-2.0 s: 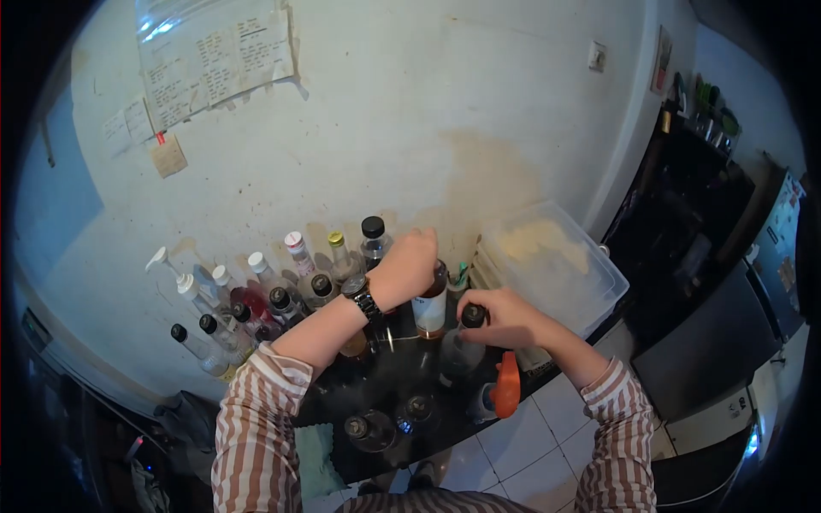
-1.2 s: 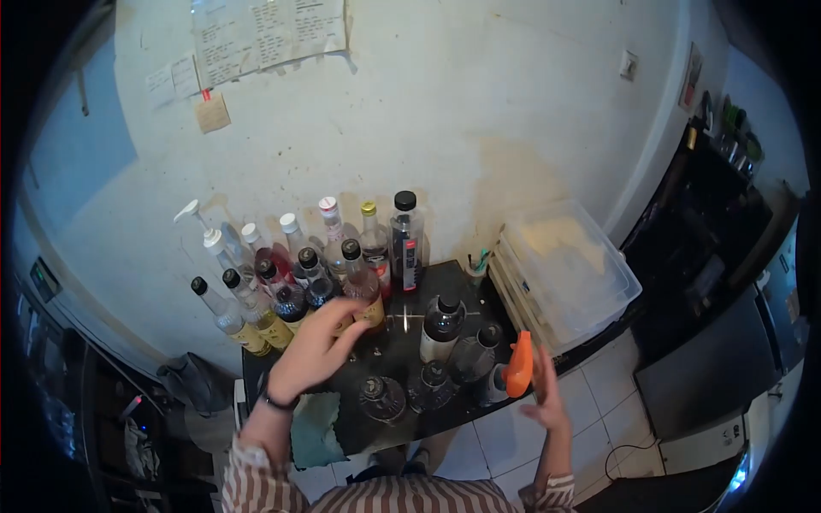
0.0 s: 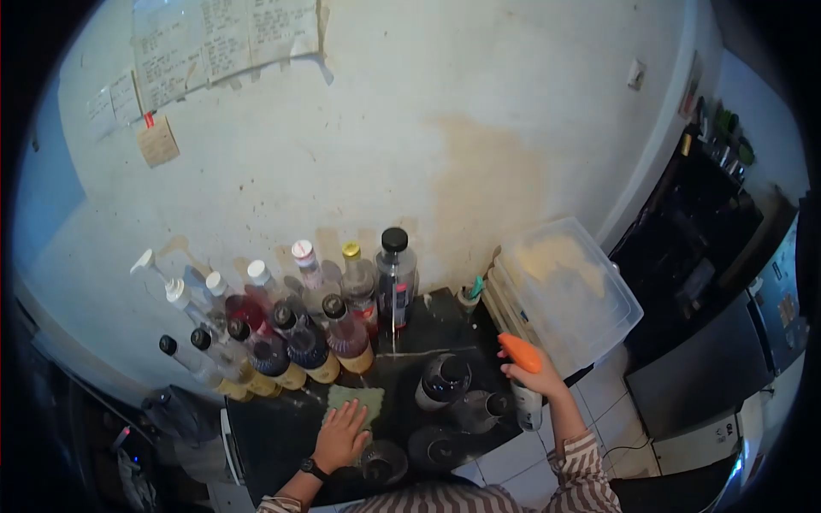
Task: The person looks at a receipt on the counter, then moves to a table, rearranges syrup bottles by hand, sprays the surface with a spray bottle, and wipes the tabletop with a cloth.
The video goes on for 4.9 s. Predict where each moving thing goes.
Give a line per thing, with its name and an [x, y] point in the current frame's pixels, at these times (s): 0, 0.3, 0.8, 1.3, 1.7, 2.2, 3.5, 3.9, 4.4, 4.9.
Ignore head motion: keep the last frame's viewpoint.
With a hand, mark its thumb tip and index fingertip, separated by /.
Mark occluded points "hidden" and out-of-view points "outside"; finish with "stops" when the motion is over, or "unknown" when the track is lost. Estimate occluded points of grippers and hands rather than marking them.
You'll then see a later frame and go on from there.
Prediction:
spray bottle with orange head: [525, 373] [544, 398] [598, 394] [661, 376] [668, 365] [655, 348] [667, 359] [680, 361] [662, 373] [552, 424]
green cleaning cloth: [354, 405] [318, 456] [386, 500] [517, 403] [425, 333] [429, 306] [415, 348] [407, 349] [472, 373] [474, 375]
left hand: [365, 435]/[363, 411] [342, 478]/[326, 458] [383, 512]/[388, 501] [517, 404]/[497, 398] [452, 310]/[419, 325] [453, 299]/[429, 293] [441, 333]/[417, 333] [434, 332]/[409, 336] [499, 374]/[480, 362] [496, 478]/[482, 467]
right hand: [506, 367]/[502, 343] [531, 393]/[530, 367] [585, 399]/[580, 372] [653, 384]/[645, 364] [660, 376]/[654, 353] [651, 366]/[645, 344] [661, 372]/[658, 349] [672, 374]/[671, 351] [654, 384]/[646, 364] [535, 436]/[533, 409]

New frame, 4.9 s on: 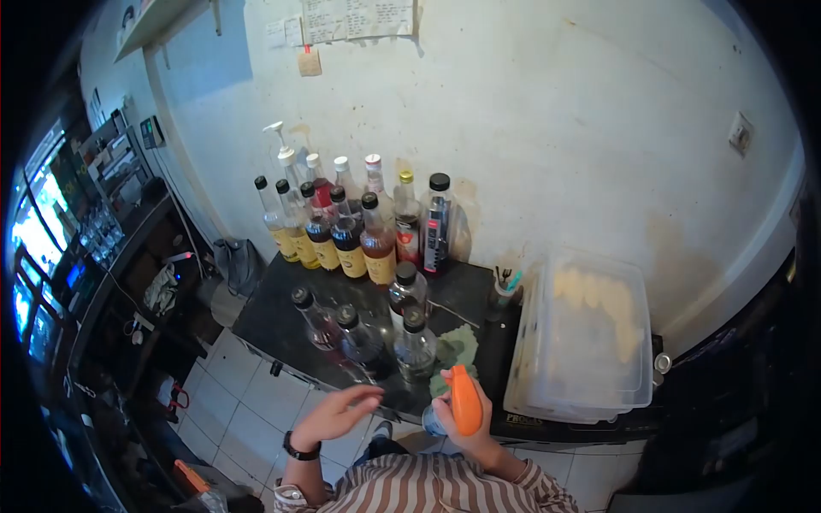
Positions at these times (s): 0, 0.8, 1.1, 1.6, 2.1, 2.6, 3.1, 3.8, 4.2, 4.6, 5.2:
white-label amber syrup bottle: [408, 295] [408, 295] [399, 305] [459, 261] [465, 235] [463, 232] [458, 205] stops
dark blue syrup bottle: [362, 344] [362, 344] [362, 344] [362, 344] [362, 344] [362, 344] [362, 344] [389, 304] [434, 270] [437, 269] [440, 262]
dark red syrup bottle: [322, 328] [322, 328] [322, 328] [322, 328] [322, 328] [322, 328] [322, 328] [339, 312] [380, 278] [400, 265] [403, 259]
spray bottle with orange head: [458, 403] [419, 374] stops
left hand: [376, 403]/[381, 392] [397, 428]/[404, 429] [404, 432]/[414, 430] [392, 420]/[405, 416] [351, 400]/[359, 391] [329, 383]/[334, 374] [294, 315]/[295, 283] [327, 283]/[327, 254] [372, 244]/[376, 220] [396, 229]/[402, 208] [403, 221]/[411, 201]
right hand: [437, 402]/[452, 373] [456, 371]/[501, 360] [388, 299]/[397, 269] [463, 249]/[458, 225] [478, 222]/[462, 203] [477, 222]/[465, 194] [361, 304]/[347, 260] [395, 286]/[391, 268] [433, 251]/[434, 231] [442, 243]/[441, 225] [444, 238]/[443, 222]

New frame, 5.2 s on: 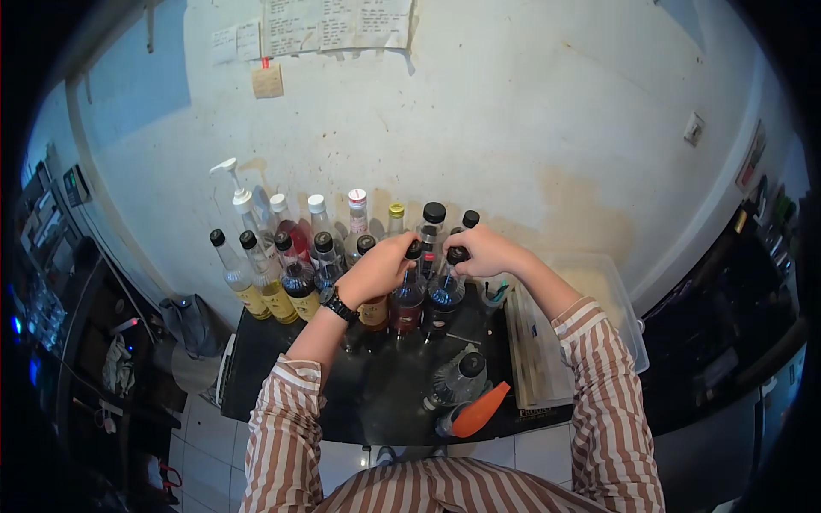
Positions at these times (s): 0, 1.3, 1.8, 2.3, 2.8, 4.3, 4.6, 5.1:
clear syrup bottle with black cap: [455, 381] [476, 310] [478, 296] stops
spray bottle with orange head: [475, 413] [475, 413] [475, 413] [475, 413] [475, 413] [531, 418] [449, 458] [450, 481]
green cleaning cloth: [467, 368] [467, 368] [467, 368] [467, 368] [467, 368] [428, 438] [237, 450] [300, 378]
left hand: [411, 263]/[417, 240] [399, 332]/[397, 302] [384, 376]/[382, 355] [438, 348]/[441, 336] [437, 339]/[441, 327] [405, 426]/[409, 426] [242, 451]/[228, 430] [336, 404]/[318, 379]
right hand: [457, 273]/[450, 256] [509, 269]/[518, 265] [492, 265]/[500, 260] [487, 259]/[496, 250] [495, 259]/[514, 232] [510, 433]/[509, 405] [438, 469]/[433, 448] [436, 488]/[441, 471]

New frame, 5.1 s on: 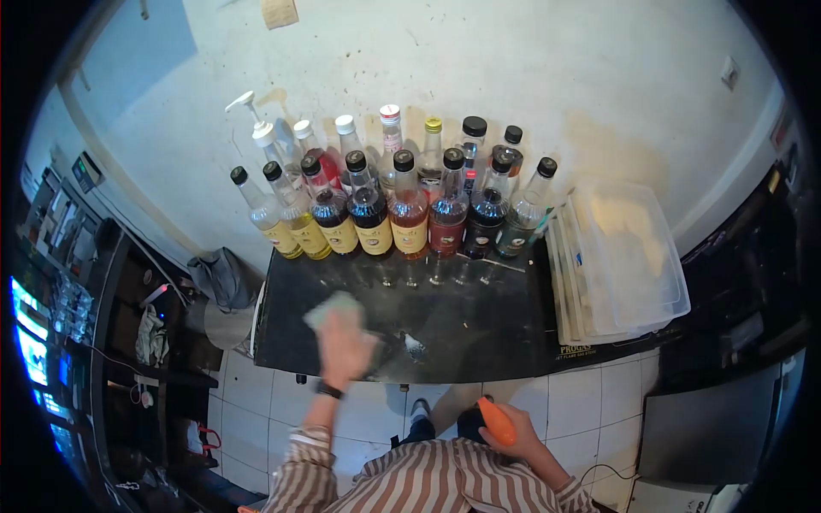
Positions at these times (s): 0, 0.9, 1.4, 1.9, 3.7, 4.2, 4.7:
spray bottle with orange head: [496, 423] [561, 401] [567, 405] [582, 406] hidden hidden hidden
green cleaning cloth: [336, 317] [382, 302] [395, 287] [368, 338] hidden hidden hidden
left hand: [375, 342]/[355, 316] [415, 304]/[389, 287] [421, 272]/[392, 263] [392, 345]/[371, 327] unknown
right hand: [481, 432]/[487, 412] [544, 410]/[548, 388] [554, 414]/[558, 393] [568, 412]/[572, 391] unknown

